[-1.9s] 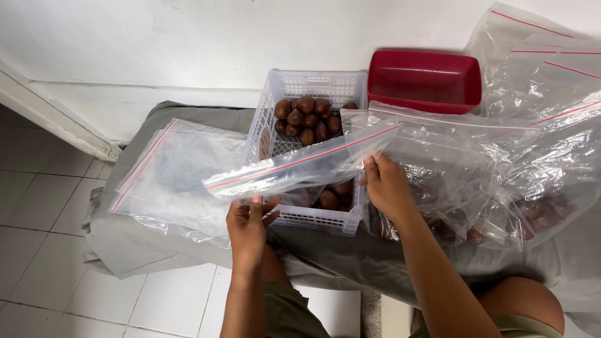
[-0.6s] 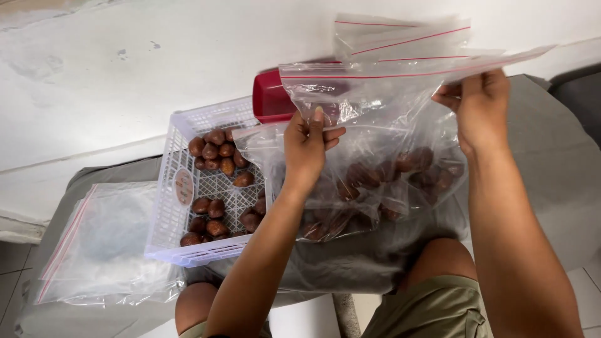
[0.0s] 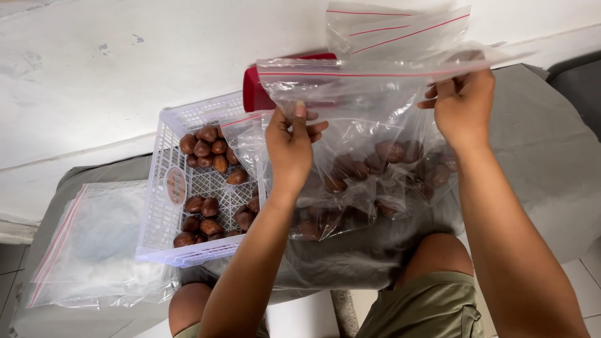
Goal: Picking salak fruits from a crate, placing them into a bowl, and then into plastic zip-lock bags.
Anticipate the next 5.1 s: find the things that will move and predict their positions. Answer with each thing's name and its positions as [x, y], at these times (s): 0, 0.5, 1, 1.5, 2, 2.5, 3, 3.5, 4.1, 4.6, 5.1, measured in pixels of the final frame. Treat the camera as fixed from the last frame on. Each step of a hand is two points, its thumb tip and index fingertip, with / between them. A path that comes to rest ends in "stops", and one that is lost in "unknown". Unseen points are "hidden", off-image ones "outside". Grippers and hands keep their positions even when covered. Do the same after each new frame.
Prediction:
clear zip-lock bag of salak: [376, 131] [386, 60] [393, 107] [391, 108] [401, 115] [387, 118] [400, 117] [397, 114] [399, 93] [408, 97] [415, 100]
clear zip-lock bag of salak: [315, 192] [315, 192] [315, 192] [315, 192] [314, 188] [311, 189] [309, 184] [312, 181] [310, 178] [305, 180] [322, 181]
left hand: [300, 108]/[308, 112] [293, 29]/[303, 22] [334, 95]/[336, 103] [323, 103]/[281, 76] [303, 129]/[293, 124] [293, 125]/[270, 104] [272, 126]/[249, 103] [269, 117]/[254, 120] [264, 112]/[256, 118] [308, 148]/[290, 120] [302, 157]/[290, 142]
right hand: [442, 76]/[432, 84] outside [427, 64]/[441, 54] [394, 72]/[416, 69] [361, 108]/[366, 97] [323, 112]/[325, 67] [358, 115]/[375, 118] [323, 112]/[319, 93] [324, 105]/[324, 105] [372, 91]/[371, 92] [355, 115]/[358, 98]

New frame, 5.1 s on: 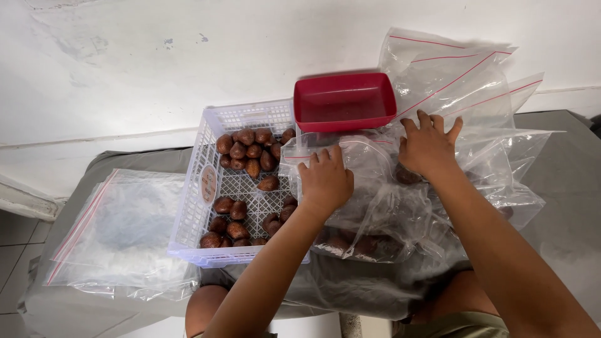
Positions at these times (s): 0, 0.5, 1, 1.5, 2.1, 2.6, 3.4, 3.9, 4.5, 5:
clear zip-lock bag of salak: [460, 131] [440, 143] stops
clear zip-lock bag of salak: [362, 200] [354, 202] [339, 187] stops
left hand: [346, 173]/[335, 157] [333, 165]/[329, 142] [224, 143]/[226, 137] [243, 166]/[235, 142] [251, 178]/[250, 183] [238, 184]/[237, 167] [248, 180]/[249, 182] [244, 174]/[238, 187] [259, 184]/[252, 190] [243, 177]/[243, 178]
right hand: [403, 138]/[406, 122] [356, 145]/[357, 135] [231, 139]/[234, 128] [247, 162]/[263, 136] [248, 167]/[260, 160] [238, 183]/[240, 169] [266, 159]/[278, 144] [279, 171]/[281, 162] [279, 180]/[280, 169] [273, 177]/[276, 165]

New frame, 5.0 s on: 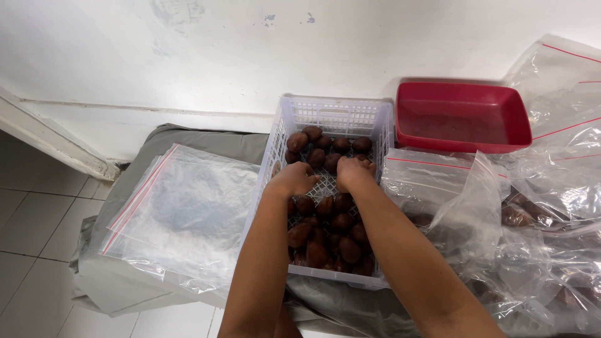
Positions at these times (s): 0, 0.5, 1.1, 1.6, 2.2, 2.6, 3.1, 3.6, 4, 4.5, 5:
brown salak fruit: [332, 163] [333, 161] [332, 178] hidden hidden hidden hidden hidden hidden hidden hidden
brown salak fruit: [298, 142] [298, 142] [298, 142] [298, 142] [298, 142] [298, 142] [298, 142] [298, 142] [298, 142] [308, 147] [320, 165]
left hand: [318, 177]/[313, 177] [302, 184]/[300, 186] [320, 176]/[323, 166] [315, 149]/[314, 151] [319, 166]/[316, 158] [309, 151]/[304, 148] [302, 175]/[294, 147] [303, 170]/[296, 141] [301, 159]/[297, 137] [306, 168]/[306, 143] [319, 176]/[315, 159]
right hand: [345, 181]/[346, 167] [335, 158]/[336, 174] [335, 185]/[335, 163] [323, 161]/[332, 181] [343, 180]/[345, 176] [321, 133]/[328, 189] [328, 177]/[322, 154] [316, 175]/[314, 163] [329, 149]/[319, 168] [328, 160]/[326, 156] [328, 178]/[324, 157]

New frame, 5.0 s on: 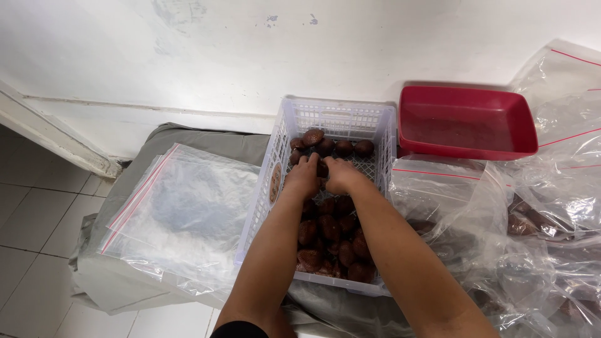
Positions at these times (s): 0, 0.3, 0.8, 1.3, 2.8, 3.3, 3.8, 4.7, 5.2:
brown salak fruit: [363, 147] [363, 147] [363, 147] [365, 147] [358, 161] [307, 186] hidden hidden hidden
left hand: [320, 179]/[316, 163] [315, 160]/[309, 159] [304, 146]/[302, 145] [313, 175]/[307, 152] [335, 183]/[325, 206] [295, 136]/[300, 136] [306, 176]/[308, 159] [304, 165]/[304, 142] [310, 179]/[310, 156]
right hand: [329, 182]/[325, 161] [312, 166]/[322, 148] [317, 153]/[311, 170] [332, 169]/[344, 148] [337, 178]/[354, 152] [298, 163]/[307, 172] [338, 176]/[350, 153] [331, 165]/[328, 137] [327, 171]/[323, 142]

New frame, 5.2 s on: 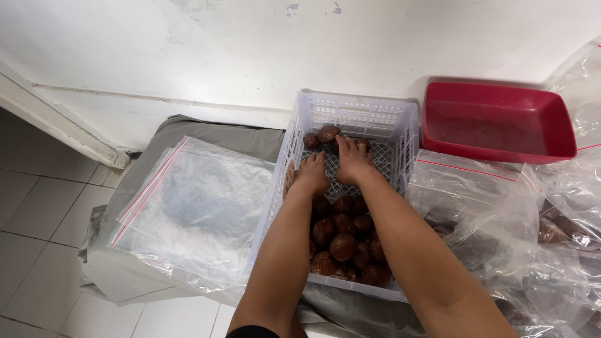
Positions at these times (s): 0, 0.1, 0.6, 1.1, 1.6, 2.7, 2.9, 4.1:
brown salak fruit: [338, 146] [341, 149] [320, 181] hidden hidden hidden hidden hidden
brown salak fruit: [329, 133] [329, 133] [333, 144] [337, 153] [323, 191] hidden hidden hidden
brown salak fruit: [362, 145] [362, 145] [362, 145] [362, 145] [362, 145] [349, 160] [335, 170] hidden
left hand: [322, 177]/[323, 154] [322, 177]/[321, 153] [311, 128]/[313, 126] [318, 164]/[319, 143] [309, 122]/[309, 119] [320, 159]/[322, 146] [318, 145]/[321, 136] [315, 162]/[316, 142]
right hand: [342, 170]/[338, 140] [347, 164]/[344, 141] [312, 173]/[317, 167] [341, 173]/[335, 144] [326, 162]/[330, 176] [339, 174]/[345, 161] [326, 161]/[331, 159] [354, 186]/[362, 162]

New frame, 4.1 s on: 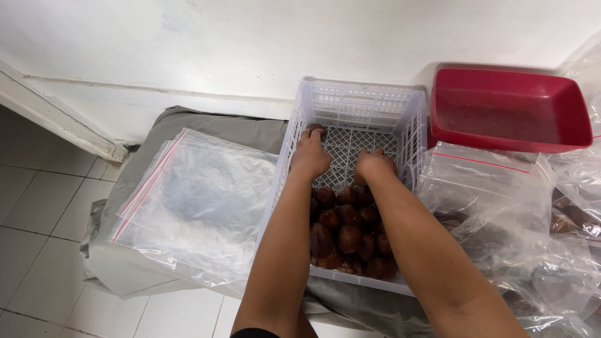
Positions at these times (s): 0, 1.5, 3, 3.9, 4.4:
left hand: [321, 154]/[321, 133] [323, 145]/[322, 133] [316, 160]/[308, 129] [349, 187]/[373, 166] [348, 219]/[362, 206]
right hand: [360, 178]/[367, 153] [379, 179]/[377, 173] [322, 151]/[312, 128] [380, 274]/[373, 236] [375, 281]/[371, 243]

